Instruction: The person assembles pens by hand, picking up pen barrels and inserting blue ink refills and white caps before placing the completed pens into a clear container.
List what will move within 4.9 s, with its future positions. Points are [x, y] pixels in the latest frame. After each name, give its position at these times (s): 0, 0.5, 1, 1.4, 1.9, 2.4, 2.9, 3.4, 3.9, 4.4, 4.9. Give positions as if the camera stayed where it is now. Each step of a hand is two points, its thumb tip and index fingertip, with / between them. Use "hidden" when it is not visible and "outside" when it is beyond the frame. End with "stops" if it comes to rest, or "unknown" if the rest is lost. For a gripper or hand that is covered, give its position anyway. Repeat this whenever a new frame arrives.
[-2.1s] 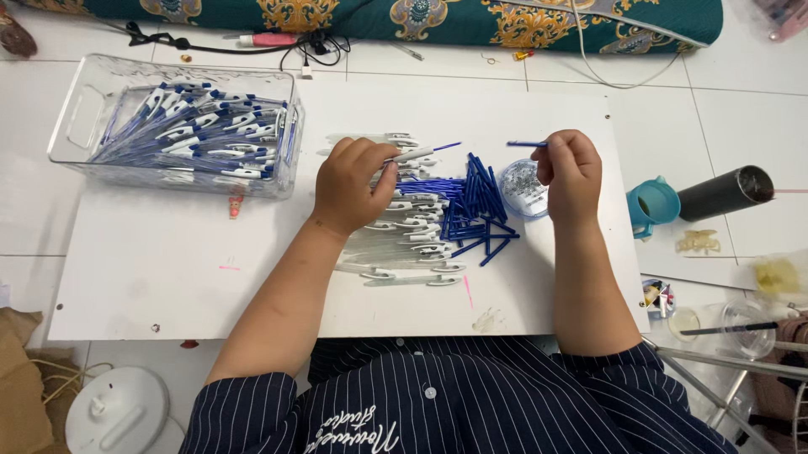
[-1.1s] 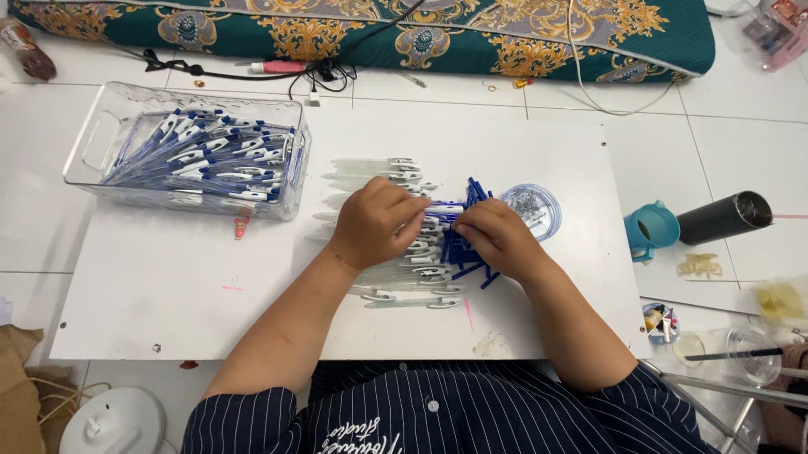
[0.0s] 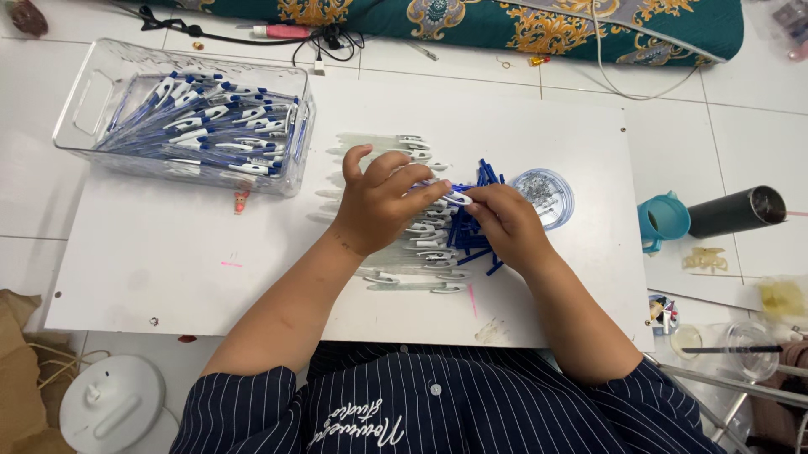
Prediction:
clear pen barrel with white clip: [437, 190] [413, 162] [416, 164] [440, 190] [449, 199] [415, 206] [404, 231] hidden hidden hidden hidden
thin blue ink refill: [452, 188] [471, 170] [441, 184] hidden hidden hidden hidden hidden hidden hidden hidden
clear pen barrel with white clip: hidden hidden hidden hidden hidden hidden hidden hidden [252, 79] [452, 191] [453, 195]
dark blue pen plunger tube: hidden hidden hidden hidden hidden hidden hidden hidden [271, 64] [477, 191] [498, 178]
left hand: [427, 183]/[439, 190] [397, 157]/[413, 158] [397, 155]/[416, 154] [421, 181]/[445, 183] [437, 187]/[454, 193] [392, 207]/[408, 203] [388, 243]/[396, 238] [267, 116]/[268, 98] [247, 89]/[246, 76] [446, 201]/[457, 188] [442, 204]/[454, 192]
right hand: [472, 201]/[463, 193] [506, 180]/[500, 176] [471, 188]/[466, 184] [507, 186]/[476, 180] [495, 190]/[458, 200] [565, 172]/[556, 160] [550, 200]/[549, 184] [555, 196]/[550, 187] [566, 187]/[557, 180] [490, 187]/[481, 183] [486, 188]/[474, 206]

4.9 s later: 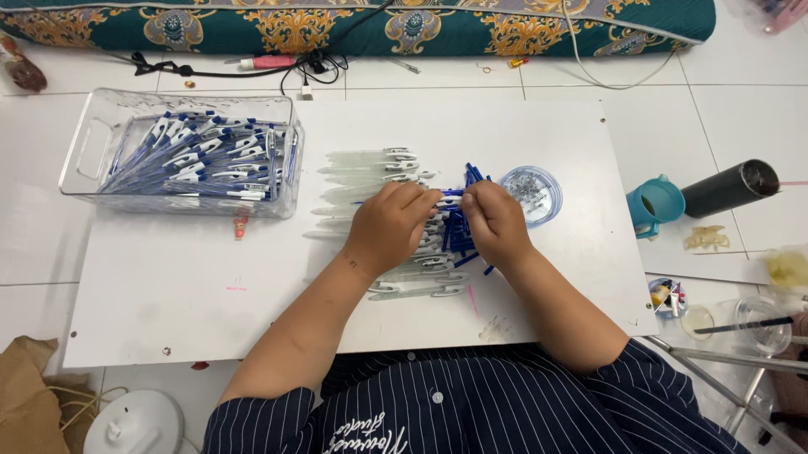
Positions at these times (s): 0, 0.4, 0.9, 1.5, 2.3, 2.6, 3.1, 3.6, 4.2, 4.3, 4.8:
clear pen barrel with white clip: [439, 199] [423, 184] [404, 177] [408, 190] [428, 202] [432, 207] [390, 186] [387, 197] [402, 204] [419, 209] [434, 214]
dark blue pen plunger tube: [481, 179] [496, 168] [458, 178] hidden hidden hidden hidden hidden hidden hidden hidden
thin blue ink refill: hidden hidden hidden [427, 193] [444, 195] [445, 197] [449, 185] [439, 190] [423, 192] hidden hidden
left hand: [430, 209]/[440, 196] [418, 196]/[425, 181] [407, 188]/[407, 169] [408, 203]/[410, 189] [433, 202]/[447, 205] [433, 203]/[446, 208] [367, 193]/[395, 176] [377, 200]/[390, 182] [384, 194]/[403, 189] [403, 196]/[419, 192] [426, 188]/[427, 198]
right hand: [469, 189]/[461, 208] [529, 158]/[512, 183] [484, 181]/[478, 173] [481, 192]/[488, 202] [468, 191]/[438, 209] [459, 195]/[439, 218] [492, 178]/[484, 192] [472, 186]/[471, 187] [452, 182]/[440, 187] [464, 183]/[437, 198] [457, 186]/[430, 219]

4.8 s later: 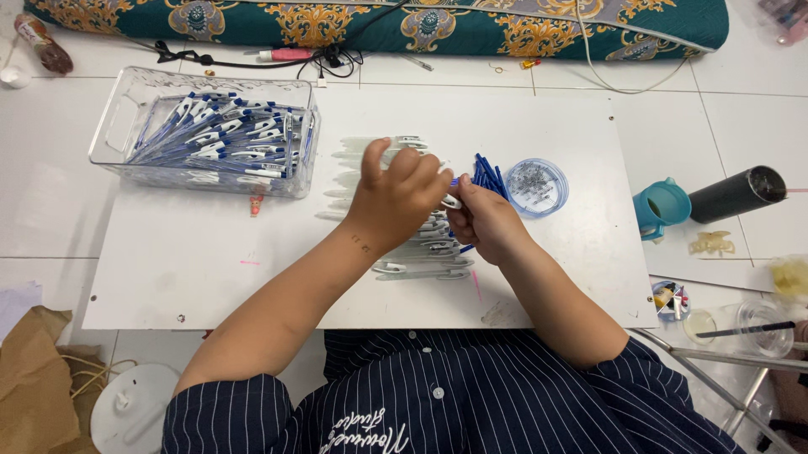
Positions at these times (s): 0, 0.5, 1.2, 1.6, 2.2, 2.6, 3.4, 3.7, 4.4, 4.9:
clear pen barrel with white clip: [443, 198] [396, 200] [401, 203] hidden hidden hidden hidden hidden hidden hidden
left hand: [436, 171]/[438, 181] [378, 227]/[391, 202] [385, 234]/[392, 210] [386, 235]/[393, 211] [248, 153]/[250, 142] [255, 155]/[257, 153] [421, 165]/[418, 175] [443, 194]/[448, 194] [387, 158]/[389, 153] [398, 164]/[399, 163]
right hand: [466, 173]/[439, 204] [514, 194]/[501, 179] [544, 179]/[527, 167] [530, 180]/[522, 169] [540, 180]/[533, 171] [535, 182]/[527, 175] [435, 201]/[433, 170] [434, 204]/[429, 195] [457, 183]/[460, 173] [468, 174]/[460, 188]

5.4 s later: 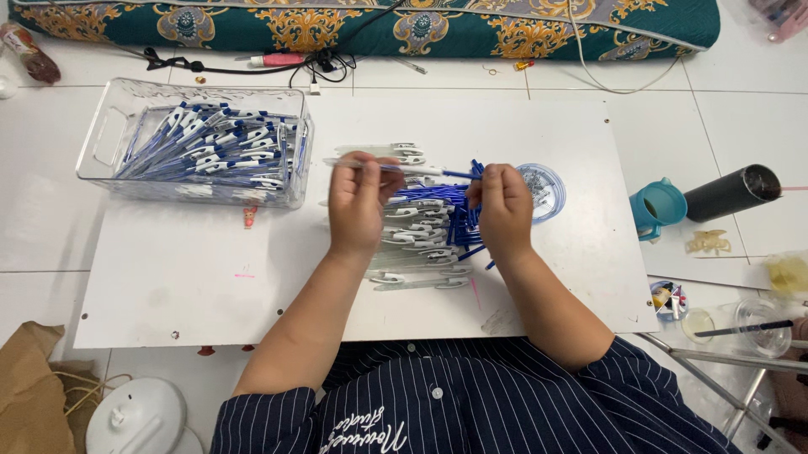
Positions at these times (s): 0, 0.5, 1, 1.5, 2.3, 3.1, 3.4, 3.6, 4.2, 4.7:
clear pen barrel with white clip: [384, 166] [341, 154] [317, 159] [364, 181] [379, 175] [389, 188] stops
dark blue pen plunger tube: [463, 174] [488, 156] [492, 156] [466, 170] [473, 182] hidden hidden hidden hidden hidden
thin blue ink refill: [414, 169] [431, 152] [437, 153] [415, 171] [427, 180] [427, 188] [428, 190] [428, 191] hidden hidden
left hand: [370, 161]/[371, 158] [317, 151]/[322, 148] [292, 153]/[302, 155] [379, 163]/[384, 160] [403, 168]/[403, 175] [409, 182]/[413, 177] [413, 189]/[419, 184] [411, 188]/[416, 186] [405, 184]/[407, 182] [418, 187]/[413, 185]
right hand: [495, 165]/[472, 188] [522, 151]/[504, 165] [527, 151]/[507, 164] [499, 161]/[485, 176] [453, 184]/[456, 172] [453, 187]/[443, 183] [444, 194]/[437, 185] [444, 192]/[439, 186] [473, 182]/[468, 170] [485, 189]/[484, 184]

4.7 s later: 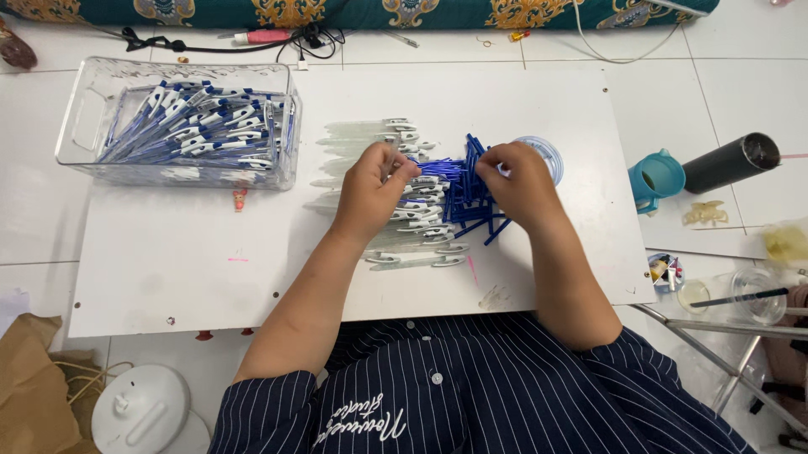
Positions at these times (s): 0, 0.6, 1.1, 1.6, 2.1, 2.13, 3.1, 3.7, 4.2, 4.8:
clear pen barrel with white clip: [385, 168] hidden hidden hidden hidden hidden hidden [325, 236] stops
left hand: [410, 166]/[405, 164] [436, 179]/[422, 180] [409, 166]/[414, 155] [395, 216]/[401, 201] [351, 201]/[357, 193] [350, 201]/[356, 193] [349, 201]/[348, 201] [341, 185]/[340, 184] [342, 154]/[347, 163] [236, 151]/[234, 140]
right hand: [479, 167]/[479, 162] [427, 185]/[422, 181] [495, 149]/[489, 146] [536, 164]/[539, 154] [541, 164]/[541, 154] [542, 164]/[542, 154] [542, 166]/[542, 155] [549, 160]/[545, 153] [552, 161]/[551, 154] [541, 168]/[539, 159]

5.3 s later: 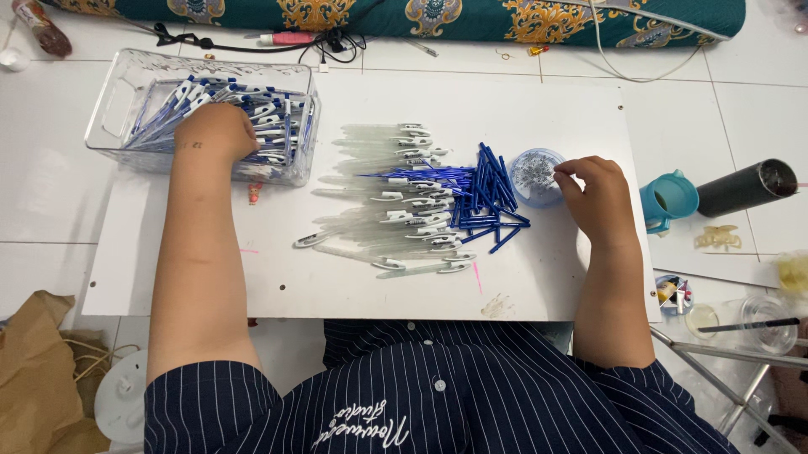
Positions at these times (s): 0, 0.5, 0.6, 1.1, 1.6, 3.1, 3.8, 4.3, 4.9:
clear pen barrel with white clip: hidden hidden hidden [233, 100] [451, 171] [452, 190] [429, 157] [417, 154] [417, 154]
dark blue pen plunger tube: hidden hidden hidden hidden hidden [482, 191] [512, 152] [489, 179] hidden
left hand: [251, 141]/[252, 136] [244, 134]/[239, 135] [238, 131]/[225, 131] [238, 105]/[231, 112] [460, 177]/[469, 172] [454, 199]/[452, 187] [426, 171]/[456, 152] [413, 164]/[445, 146] [444, 174]/[456, 175]
right hand: [558, 175]/[556, 168] [560, 173]/[561, 166] [569, 169]/[568, 163] [561, 171]/[558, 160] [479, 178]/[468, 169] [484, 183]/[481, 187] [544, 147]/[531, 155] [496, 167]/[488, 162] [475, 169]/[463, 168]

